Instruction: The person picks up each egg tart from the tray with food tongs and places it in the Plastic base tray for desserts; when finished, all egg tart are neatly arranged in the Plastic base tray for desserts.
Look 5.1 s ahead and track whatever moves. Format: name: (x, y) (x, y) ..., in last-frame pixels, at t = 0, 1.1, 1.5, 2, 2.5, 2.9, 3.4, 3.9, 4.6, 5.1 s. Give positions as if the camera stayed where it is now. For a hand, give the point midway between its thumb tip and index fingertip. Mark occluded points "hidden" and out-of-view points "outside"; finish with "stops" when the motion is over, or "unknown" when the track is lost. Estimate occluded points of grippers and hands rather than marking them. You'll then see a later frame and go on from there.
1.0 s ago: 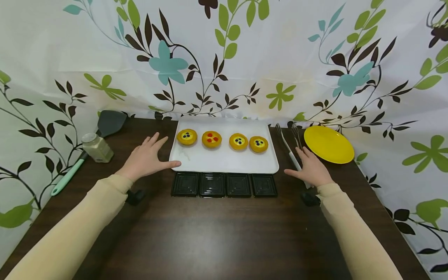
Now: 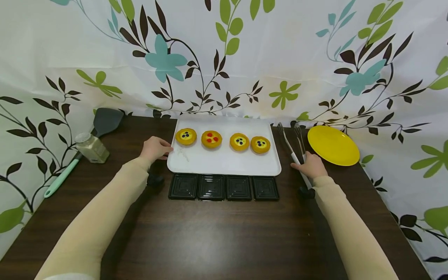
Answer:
metal food tongs: (298, 151) (299, 144) (300, 150) (295, 161) (292, 162) (288, 161) (284, 159) (291, 162) (301, 185) (302, 200)
egg tart with blueberries: (260, 145) (260, 145) (260, 145) (260, 145) (260, 145) (260, 145) (260, 144) (264, 145) (271, 166) (268, 181)
right hand: (301, 159) (305, 154) (307, 161) (302, 170) (298, 171) (295, 168) (290, 166) (297, 170) (310, 195) (308, 207)

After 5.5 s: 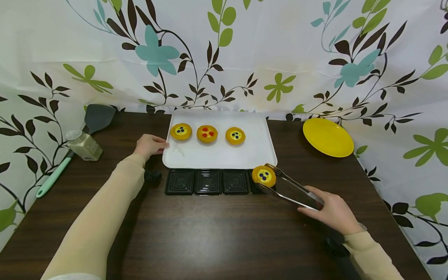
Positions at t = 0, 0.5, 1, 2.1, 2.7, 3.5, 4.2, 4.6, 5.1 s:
metal food tongs: (297, 194) (297, 194) (297, 191) (267, 149) (262, 146) (267, 150) (272, 167) (272, 180) (274, 188)
egg tart with blueberries: (235, 136) (235, 136) (235, 136) (235, 136) (235, 136) (238, 138) (238, 156) (236, 169) (235, 178)
right hand: (302, 201) (302, 201) (304, 198) (272, 153) (268, 150) (272, 153) (277, 172) (276, 184) (276, 191)

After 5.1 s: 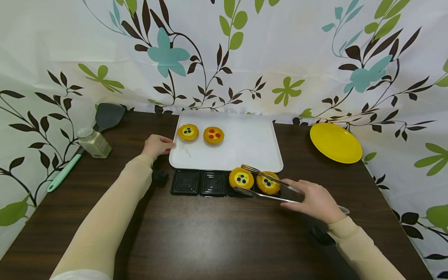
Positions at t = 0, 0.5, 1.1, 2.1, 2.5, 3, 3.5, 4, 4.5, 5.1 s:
metal food tongs: (280, 191) (280, 192) (281, 192) (282, 192) (282, 189) (269, 159) (252, 142) (244, 142) (248, 145) (253, 158)
egg tart with red berries: (214, 135) (214, 135) (214, 135) (214, 135) (214, 135) (214, 135) (214, 135) (213, 136) (215, 138) (216, 148)
right hand: (282, 195) (282, 196) (282, 197) (282, 196) (282, 191) (270, 162) (254, 145) (245, 144) (248, 147) (254, 161)

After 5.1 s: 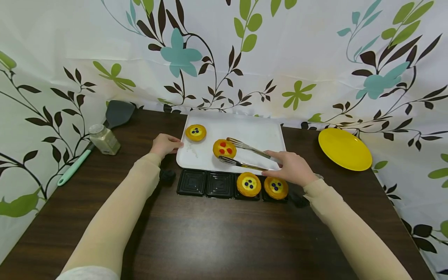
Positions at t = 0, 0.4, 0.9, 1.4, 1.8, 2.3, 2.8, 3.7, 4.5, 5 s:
metal food tongs: (261, 161) (263, 174) (263, 187) (264, 190) (264, 189) (264, 189) (267, 190) (248, 152) (230, 138) (230, 137)
egg tart with red berries: (224, 149) (222, 164) (220, 179) (220, 181) stops
right hand: (263, 164) (263, 178) (262, 191) (263, 192) (262, 193) (262, 193) (265, 193) (247, 154) (230, 140) (231, 140)

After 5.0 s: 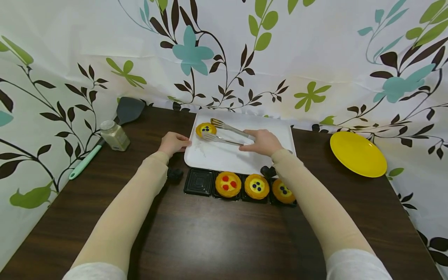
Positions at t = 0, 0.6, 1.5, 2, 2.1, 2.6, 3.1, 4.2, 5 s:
metal food tongs: (239, 138) (247, 148) (247, 177) (247, 183) (247, 183) (247, 183) (247, 184) (259, 172) (299, 157)
egg tart with blueberries: (206, 131) (207, 138) (201, 169) (199, 176) stops
right hand: (240, 140) (247, 151) (247, 181) (245, 188) (244, 188) (244, 188) (244, 188) (260, 177) (307, 168)

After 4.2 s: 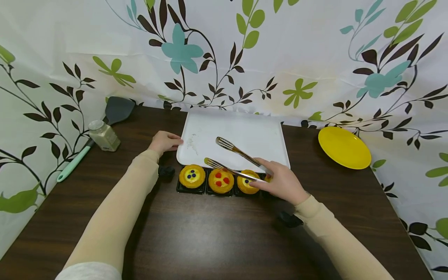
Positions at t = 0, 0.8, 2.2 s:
metal food tongs: (251, 168) (289, 152) (303, 152)
right hand: (251, 173) (296, 163) (307, 155)

